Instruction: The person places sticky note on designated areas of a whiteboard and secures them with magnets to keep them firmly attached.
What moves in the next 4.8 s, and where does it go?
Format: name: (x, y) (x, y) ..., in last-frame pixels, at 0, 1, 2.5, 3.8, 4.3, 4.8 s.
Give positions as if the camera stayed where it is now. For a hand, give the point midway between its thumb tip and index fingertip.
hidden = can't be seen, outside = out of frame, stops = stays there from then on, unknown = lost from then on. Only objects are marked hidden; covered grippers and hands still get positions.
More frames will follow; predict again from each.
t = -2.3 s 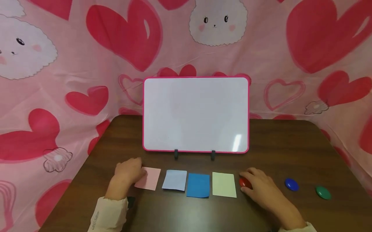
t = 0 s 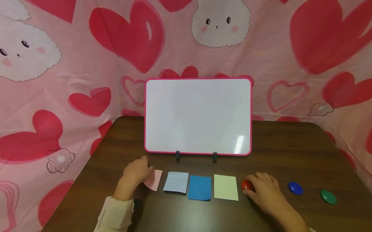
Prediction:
pink sticky note: (151, 180) (151, 176) (160, 118) (156, 111) stops
red round magnet: (247, 186) (247, 186) (247, 186) (247, 186) (246, 185) (243, 179)
left hand: (146, 168) (145, 168) (151, 114) (149, 108) stops
right hand: (245, 189) (245, 190) (245, 189) (244, 190) (243, 189) (240, 181)

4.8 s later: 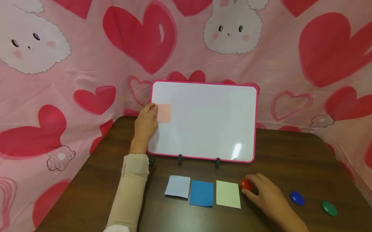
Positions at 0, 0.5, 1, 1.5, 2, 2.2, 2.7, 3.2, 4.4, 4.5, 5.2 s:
red round magnet: (247, 186) (236, 163) (216, 145) (197, 126) (184, 116) (180, 115) (172, 111) (168, 110) stops
right hand: (245, 187) (234, 166) (214, 148) (195, 130) (181, 119) (177, 116) (171, 113) (167, 110) (163, 111) (164, 111) (202, 137)

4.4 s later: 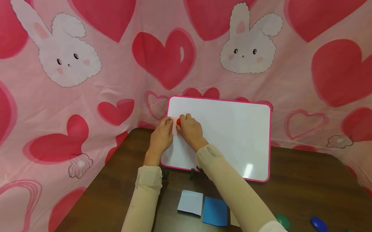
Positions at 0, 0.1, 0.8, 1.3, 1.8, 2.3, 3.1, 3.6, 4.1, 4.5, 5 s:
pale blue sticky note: (191, 202) (191, 202) (191, 202) (191, 202) (193, 201) (194, 200) (194, 187) (202, 158) (201, 137) (199, 130) (199, 129)
left hand: (171, 125) (172, 125) (171, 126) (183, 147) (188, 201) (190, 205) (192, 183) (197, 153) (196, 134) (192, 128) (193, 128)
right hand: (179, 123) (179, 123) (217, 150) (273, 199) (285, 214) (281, 220) stops

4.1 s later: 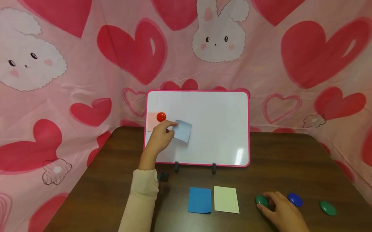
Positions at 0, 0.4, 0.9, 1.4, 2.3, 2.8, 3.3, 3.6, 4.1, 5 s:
pale blue sticky note: (182, 131) (179, 124) stops
green round magnet: (262, 202) (262, 202) (260, 200) (248, 186) (209, 146) (197, 128) (188, 121) (185, 118) stops
left hand: (174, 128) (170, 122) stops
right hand: (261, 204) (260, 203) (259, 202) (247, 188) (208, 150) (196, 131) (187, 123) (183, 120) (183, 118) (188, 118)

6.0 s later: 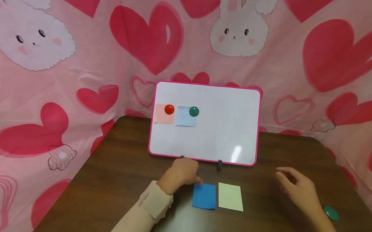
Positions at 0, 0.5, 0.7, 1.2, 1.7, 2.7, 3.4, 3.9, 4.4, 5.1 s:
dark blue sticky note: (204, 196) (204, 196) (204, 197) (204, 197) (204, 196) (206, 181) (210, 153) (211, 143) (212, 130) (212, 120)
left hand: (197, 183) (198, 192) (201, 186) (204, 187) (203, 189) (205, 174) (206, 144) (207, 133) (206, 121) (208, 111)
right hand: (278, 172) (299, 191) (303, 194) (300, 204) (299, 206) (298, 205) stops

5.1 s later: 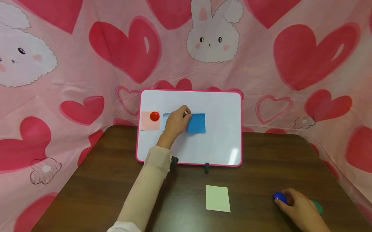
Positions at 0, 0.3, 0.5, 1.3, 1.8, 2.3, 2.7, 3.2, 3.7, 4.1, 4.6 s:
blue round magnet: (280, 198) (280, 197) (280, 197) (280, 198) (280, 197) (280, 198) (280, 198) (280, 197) (271, 185) (256, 156) (238, 139)
right hand: (280, 200) (280, 198) (280, 199) (280, 199) (280, 199) (280, 199) (280, 199) (280, 198) (271, 186) (256, 158) (238, 142)

